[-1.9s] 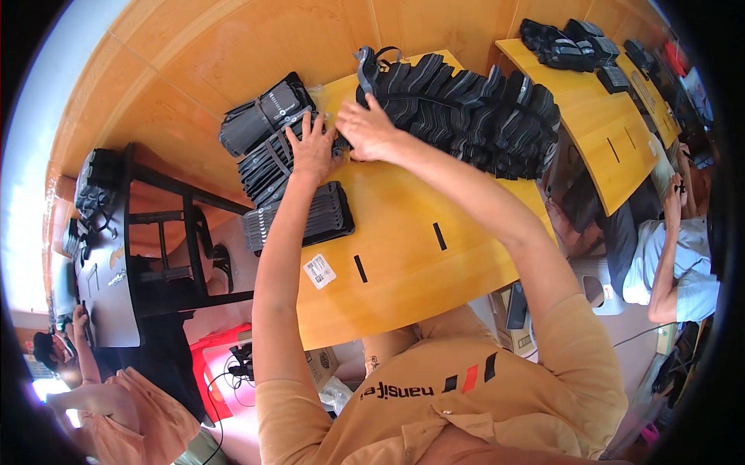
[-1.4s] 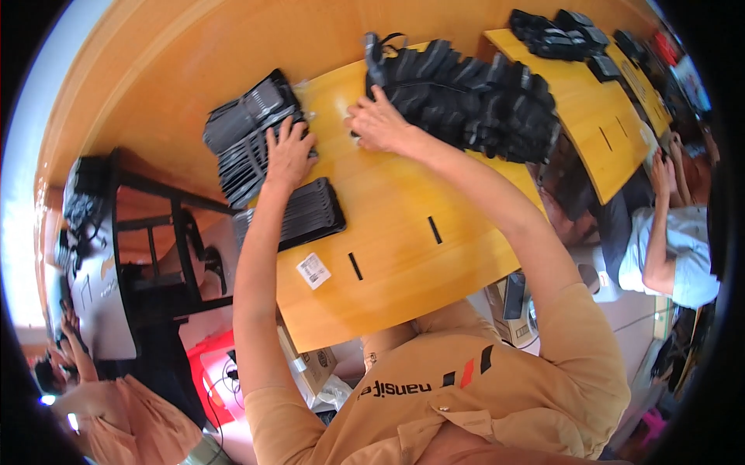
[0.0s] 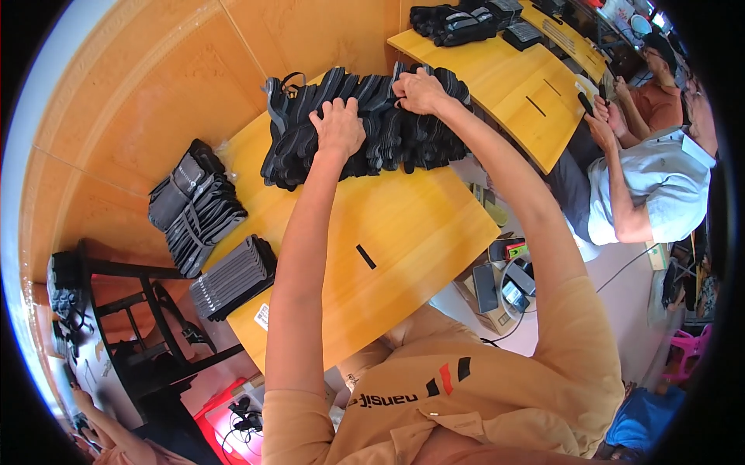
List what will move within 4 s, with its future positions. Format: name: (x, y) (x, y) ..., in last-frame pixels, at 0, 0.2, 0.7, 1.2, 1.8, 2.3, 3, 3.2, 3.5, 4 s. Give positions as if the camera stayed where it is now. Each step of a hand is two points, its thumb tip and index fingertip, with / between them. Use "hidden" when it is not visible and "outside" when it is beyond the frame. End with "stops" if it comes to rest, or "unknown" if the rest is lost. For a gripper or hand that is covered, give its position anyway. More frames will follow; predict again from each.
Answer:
large tied bundle of black and grey straps: (417, 122) (424, 128) (433, 146) (440, 174) (446, 182) (450, 184) (447, 187) (448, 185) (450, 192) (447, 196)
smaller tied bundle of black and grey straps: (312, 128) (312, 132) (315, 134) (318, 140) (319, 145) stops
left hand: (359, 122)/(353, 110) (366, 117)/(355, 117) (368, 106)/(351, 124) (372, 117)/(355, 133) (401, 146)/(390, 124) (395, 146)/(386, 119) (391, 139)/(382, 114) (401, 136)/(384, 113) (392, 128)/(381, 111) (391, 134)/(382, 117)
right hand: (401, 104)/(401, 99) (400, 110)/(401, 104) (399, 127)/(418, 127) (412, 155)/(424, 153) (411, 157)/(421, 156) (409, 157)/(417, 155) (409, 163)/(420, 162) (409, 163)/(419, 163) (412, 170)/(423, 171) (416, 170)/(427, 174)

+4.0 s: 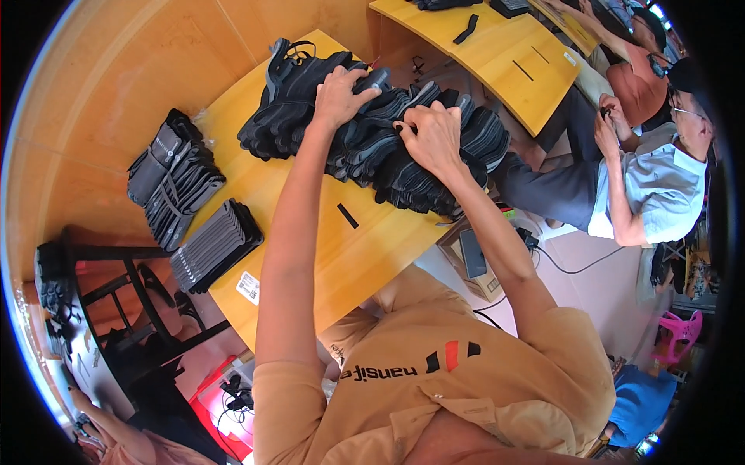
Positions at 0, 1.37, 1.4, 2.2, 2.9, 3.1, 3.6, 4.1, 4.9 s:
large tied bundle of black and grey straps: (433, 149) (441, 163) (442, 160) (445, 152) (446, 156) (444, 160) (442, 153) stops
smaller tied bundle of black and grey straps: (303, 105) (313, 104) (313, 102) (316, 99) (312, 98) (308, 96) (309, 95) stops
left hand: (374, 92)/(365, 75) (361, 99)/(342, 107) (361, 99)/(343, 106) (370, 97)/(351, 104) (360, 95)/(344, 103) (354, 90)/(341, 98) (358, 95)/(344, 102) (356, 90)/(338, 102) (361, 95)/(345, 102)
right hand: (400, 125)/(411, 129) (414, 148)/(426, 153) (415, 148)/(427, 153) (379, 134)/(379, 121) (379, 162)/(384, 147) (389, 186)/(391, 171) (384, 180)/(382, 147) (401, 184)/(404, 166) (397, 131)/(399, 112)

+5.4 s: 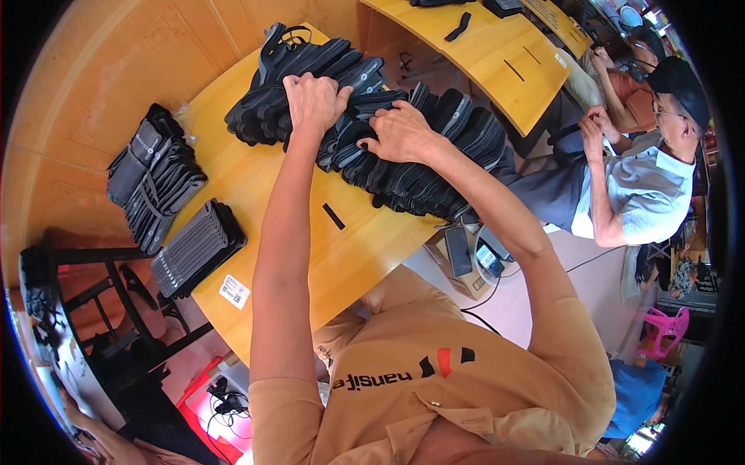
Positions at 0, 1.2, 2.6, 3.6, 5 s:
large tied bundle of black and grey straps: (425, 153) (435, 168) (436, 167) (438, 181) (438, 176)
smaller tied bundle of black and grey straps: (294, 87) (304, 96) (295, 85) (295, 69) (288, 52)
left hand: (350, 90)/(331, 97) (366, 128)/(378, 100) (362, 111)/(349, 88) (346, 113)/(330, 63) (375, 237)/(368, 214)
right hand: (362, 144)/(381, 132) (374, 157)/(386, 149) (364, 159)/(366, 139) (384, 169)/(377, 155) (374, 172)/(368, 153)

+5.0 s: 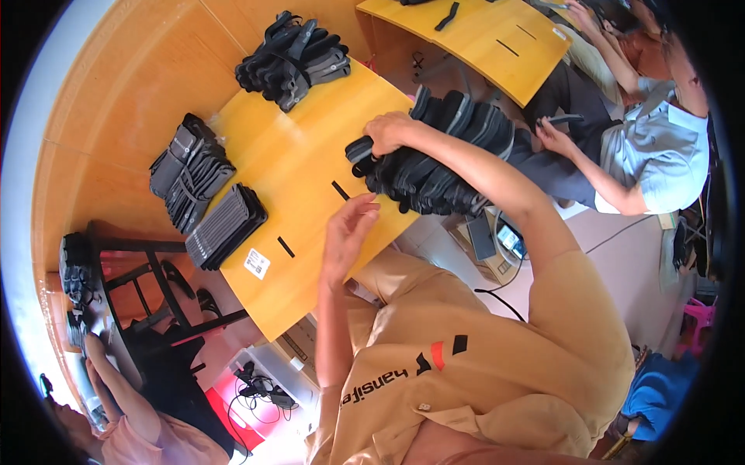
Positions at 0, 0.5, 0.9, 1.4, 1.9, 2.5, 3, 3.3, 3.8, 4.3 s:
large tied bundle of black and grey straps: (436, 153) (440, 149) (444, 153) (456, 150) (414, 137) (398, 149) (401, 146) (406, 146) stops
thin dark tie strap: hidden hidden hidden hidden hidden hidden (433, 150) (459, 144) (444, 114) (458, 147)
left hand: (371, 207)/(367, 189) (417, 207)/(394, 194) (375, 143)/(355, 136) (438, 128)/(405, 121) (325, 116)/(371, 109) (329, 151)/(306, 144) (408, 159)/(391, 121) (438, 175)/(387, 122) (435, 183)/(396, 123) (432, 183)/(402, 123)
right hand: (375, 155)/(371, 140) (522, 72)/(525, 69) (508, 172)/(480, 169) (505, 144)/(496, 135) (456, 178)/(454, 155) (466, 167)/(456, 157) (447, 155)/(445, 152) (458, 125)/(449, 115) (466, 93)/(462, 90) (491, 137)/(489, 137)

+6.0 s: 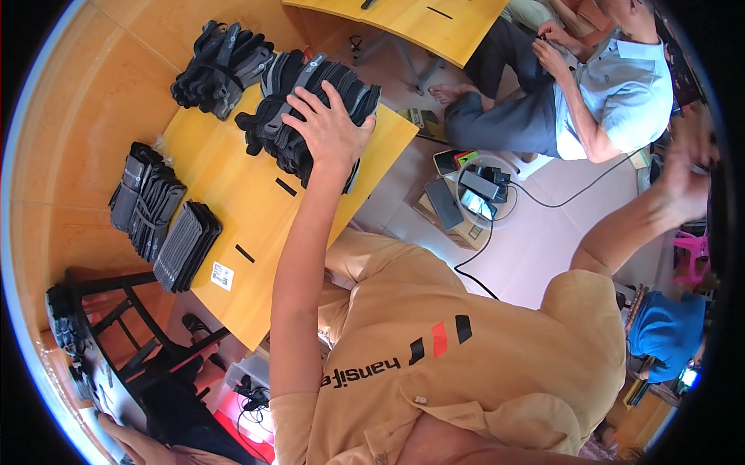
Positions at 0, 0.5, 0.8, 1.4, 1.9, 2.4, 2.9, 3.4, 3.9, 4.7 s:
large tied bundle of black and grey straps: (314, 114) (318, 113) (316, 116) (315, 117) (317, 120) (322, 118) (317, 118) (315, 120) (337, 102) (357, 82)
thin dark tie strap: hidden (422, 196) (386, 209) hidden hidden hidden hidden hidden hidden hidden
left hand: (367, 116)/(323, 82) (373, 116)/(330, 81) (372, 117)/(325, 82) (372, 118)/(326, 83) (246, 96)/(237, 96) (295, 84)/(274, 78) (336, 132)/(340, 112) (256, 79)/(236, 93) (311, 107)/(285, 84) (345, 121)/(329, 65)

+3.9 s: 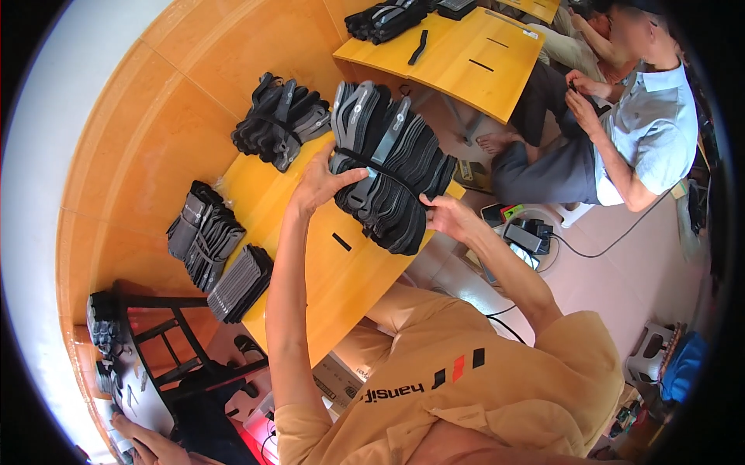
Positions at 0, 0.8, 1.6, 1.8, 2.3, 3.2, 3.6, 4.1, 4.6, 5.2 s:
large tied bundle of black and grey straps: (390, 165) (409, 146) (399, 181) (394, 182) (393, 195) (394, 202) stops
left hand: (367, 173)/(343, 147) (398, 186)/(383, 136) (404, 239)/(403, 222) (408, 243)/(410, 230) (395, 216)/(358, 184) (415, 236)/(372, 196) (417, 238)/(375, 198) (424, 239)/(379, 200) (429, 243)/(384, 203) unknown
right hand: (423, 197)/(412, 196) (439, 170)/(420, 175) (474, 164)/(462, 160) (434, 168)/(431, 151) (431, 191)/(427, 166) (362, 177)/(372, 169) (369, 170)/(370, 165) (376, 172)/(371, 170) (378, 176)/(378, 176) (374, 181)/(374, 184)

